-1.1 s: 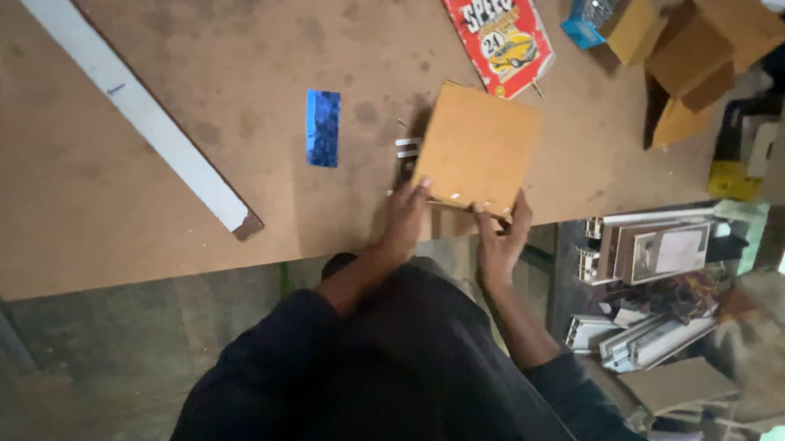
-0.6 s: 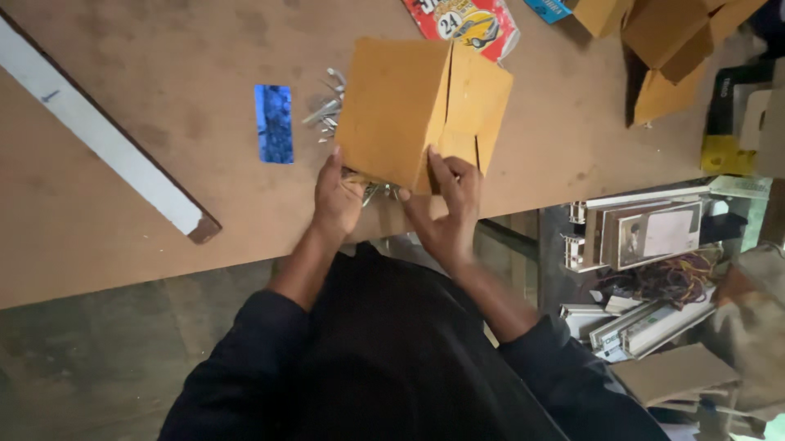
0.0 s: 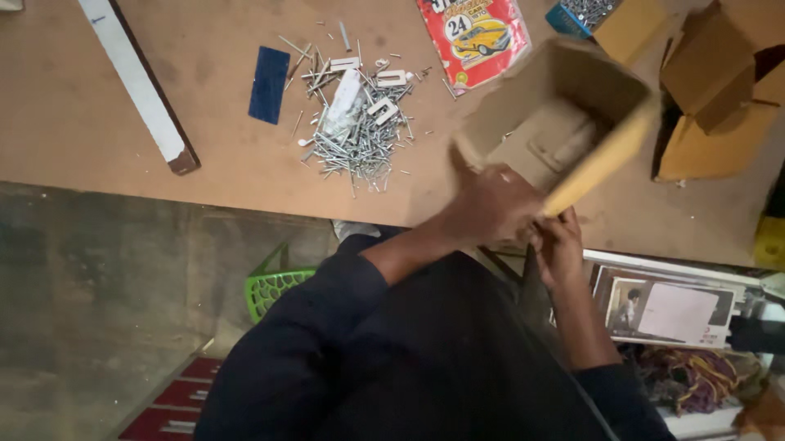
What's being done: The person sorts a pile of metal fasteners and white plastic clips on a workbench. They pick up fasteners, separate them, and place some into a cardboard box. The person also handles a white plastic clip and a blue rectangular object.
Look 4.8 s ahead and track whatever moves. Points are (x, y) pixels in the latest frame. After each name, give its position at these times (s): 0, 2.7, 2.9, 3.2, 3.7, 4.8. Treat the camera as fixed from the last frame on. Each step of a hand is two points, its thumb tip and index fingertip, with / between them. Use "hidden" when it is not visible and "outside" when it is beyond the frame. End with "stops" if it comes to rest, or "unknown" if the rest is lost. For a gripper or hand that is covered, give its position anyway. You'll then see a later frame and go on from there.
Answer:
open brown cardboard box: (558, 129) (523, 152) stops
green plastic chair: (277, 288) (277, 288) (277, 288) (277, 288) (345, 427) (377, 422)
right hand: (542, 215)/(548, 198) (571, 353)/(592, 336) (584, 325)/(599, 303) (574, 284)/(579, 259) (363, 425)/(386, 418) outside

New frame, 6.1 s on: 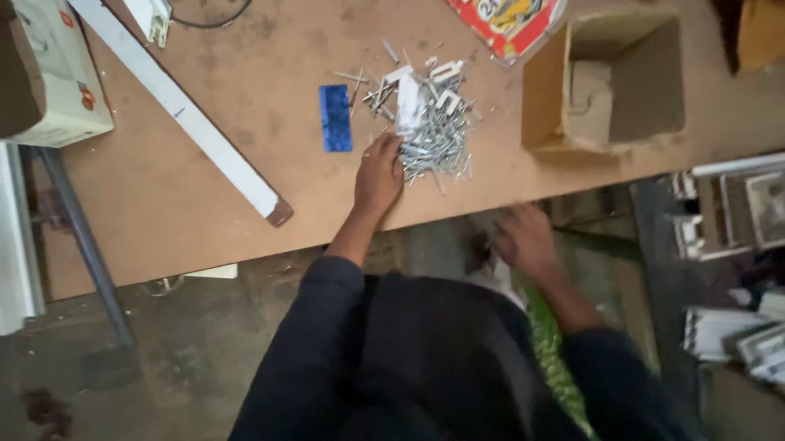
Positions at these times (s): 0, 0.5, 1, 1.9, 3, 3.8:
small clear bag of white plastic parts: (410, 104) (408, 98) (400, 103) (272, 140) (266, 145) (287, 155)
white plastic clip: hidden hidden hidden (422, 55) (427, 40) (469, 56)
left hand: (400, 160)/(401, 134) (425, 109)/(398, 99) (396, 96)/(392, 97) (262, 137)/(260, 137) (223, 145)/(236, 141) (288, 172)/(288, 160)
right hand: (502, 239)/(499, 221) (461, 216)/(462, 208) (504, 208)/(502, 204) (447, 134)/(445, 132) (428, 65)/(410, 44) (487, 61)/(489, 54)

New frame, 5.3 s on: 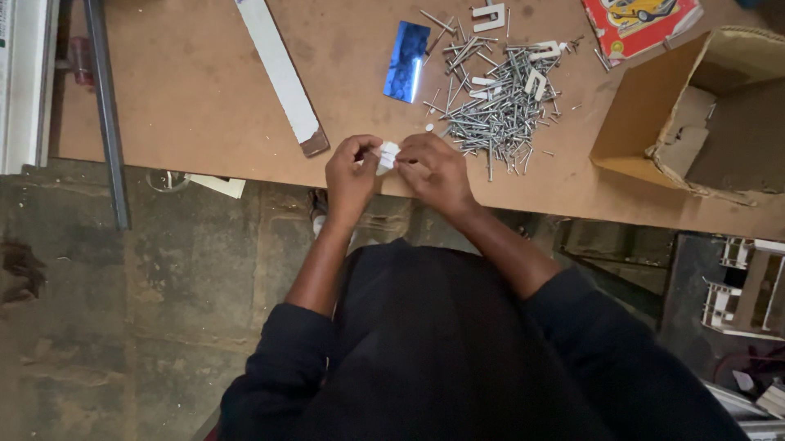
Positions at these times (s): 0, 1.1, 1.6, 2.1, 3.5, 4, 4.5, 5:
small clear bag of white plastic parts: (386, 157) (400, 152) (399, 155) (414, 146) (411, 158) (405, 162) (403, 164) (412, 158)
left hand: (374, 152)/(375, 142) (389, 145)/(389, 144) (386, 144)/(391, 145) (400, 140)/(404, 134) (426, 170)/(414, 122) (420, 167)/(410, 145) (419, 170)/(399, 146) (414, 168)/(403, 145)
right hand: (399, 168)/(399, 158) (411, 154)/(421, 142) (410, 155)/(417, 140) (427, 137)/(439, 132) (419, 154)/(420, 148) (439, 138)/(440, 134) (435, 132)/(438, 131) (445, 134)/(445, 126)

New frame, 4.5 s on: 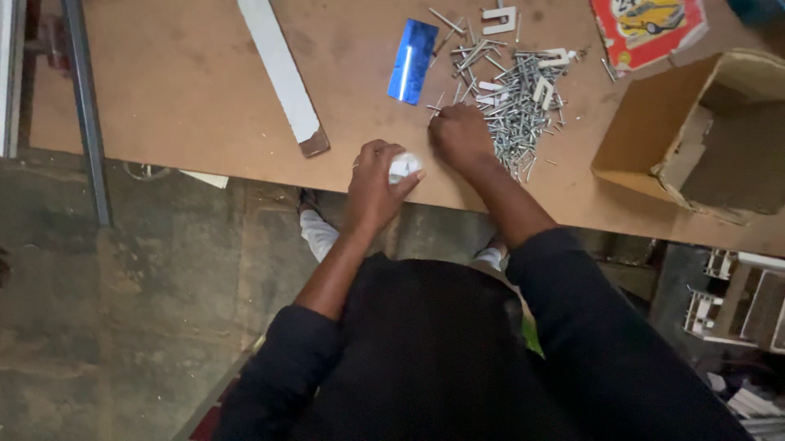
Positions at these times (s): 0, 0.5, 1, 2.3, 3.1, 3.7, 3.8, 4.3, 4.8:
left hand: (421, 174)/(401, 148) (414, 171)/(404, 147) (410, 175)/(400, 153) (412, 176)/(403, 152) (411, 175)/(400, 152) (392, 171)/(393, 159) (392, 172)/(392, 162) (393, 179)/(391, 169) (395, 186)/(393, 176)
right hand: (435, 132)/(438, 132) (447, 136)/(447, 129) (455, 135)/(456, 127) (441, 125)/(444, 123) (437, 163)/(440, 152) (421, 178)/(422, 174) (427, 174)/(428, 167) (545, 34)/(553, 16) (528, 15)/(530, 17)

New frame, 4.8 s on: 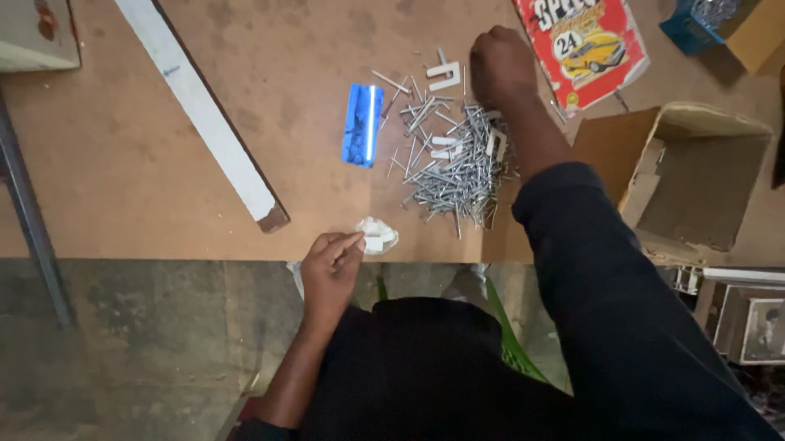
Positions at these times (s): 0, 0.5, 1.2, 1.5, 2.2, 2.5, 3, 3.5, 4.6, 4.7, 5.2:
small clear bag of white plastic parts: (377, 236) (378, 239) (381, 235) (381, 240) (350, 259) (264, 211) (206, 155) (217, 139) (203, 152) stops
long silver screw: hidden hidden hidden hidden hidden hidden hidden hidden (526, 235) (570, 226) (626, 177)
left hand: (362, 245)/(360, 234) (363, 240)/(358, 234) (365, 228)/(362, 222) (365, 229)/(362, 224) (363, 256)/(348, 230) (266, 207)/(251, 208) (199, 145)/(205, 114) (197, 141)/(198, 99) (421, 199)/(426, 188) (422, 200)/(428, 189) (417, 198)/(416, 186)
right hand: (477, 52)/(479, 53) (462, 116)/(463, 111) (405, 241)/(396, 224) (404, 239)/(399, 227) (377, 246)/(375, 241) (392, 262)/(389, 242) (451, 272)/(449, 265) (465, 247)/(468, 245) (529, 230)/(533, 224) (571, 228)/(578, 221) (589, 211)/(595, 206)

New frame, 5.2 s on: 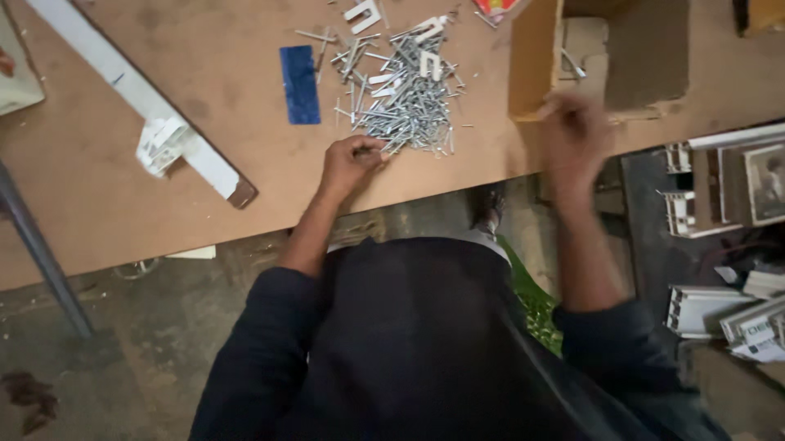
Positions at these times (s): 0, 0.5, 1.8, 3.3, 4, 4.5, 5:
long silver screw: (370, 151) (408, 146) (459, 134) (498, 112) hidden hidden hidden
long silver screw: hidden hidden (380, 147) (388, 163) (405, 189) (565, 22) hidden
left hand: (385, 154)/(382, 144) (398, 160)/(399, 151) (373, 155)/(367, 133) (388, 153)/(379, 124) (400, 174)/(390, 156) (409, 125)/(407, 98) (380, 117)/(380, 93)
right hand: (547, 112)/(551, 104) (411, 157)/(403, 153) (470, 134)/(457, 120) (502, 133)/(504, 115) (417, 201)/(403, 204) (534, 64)/(534, 69) (453, 186)/(457, 181)

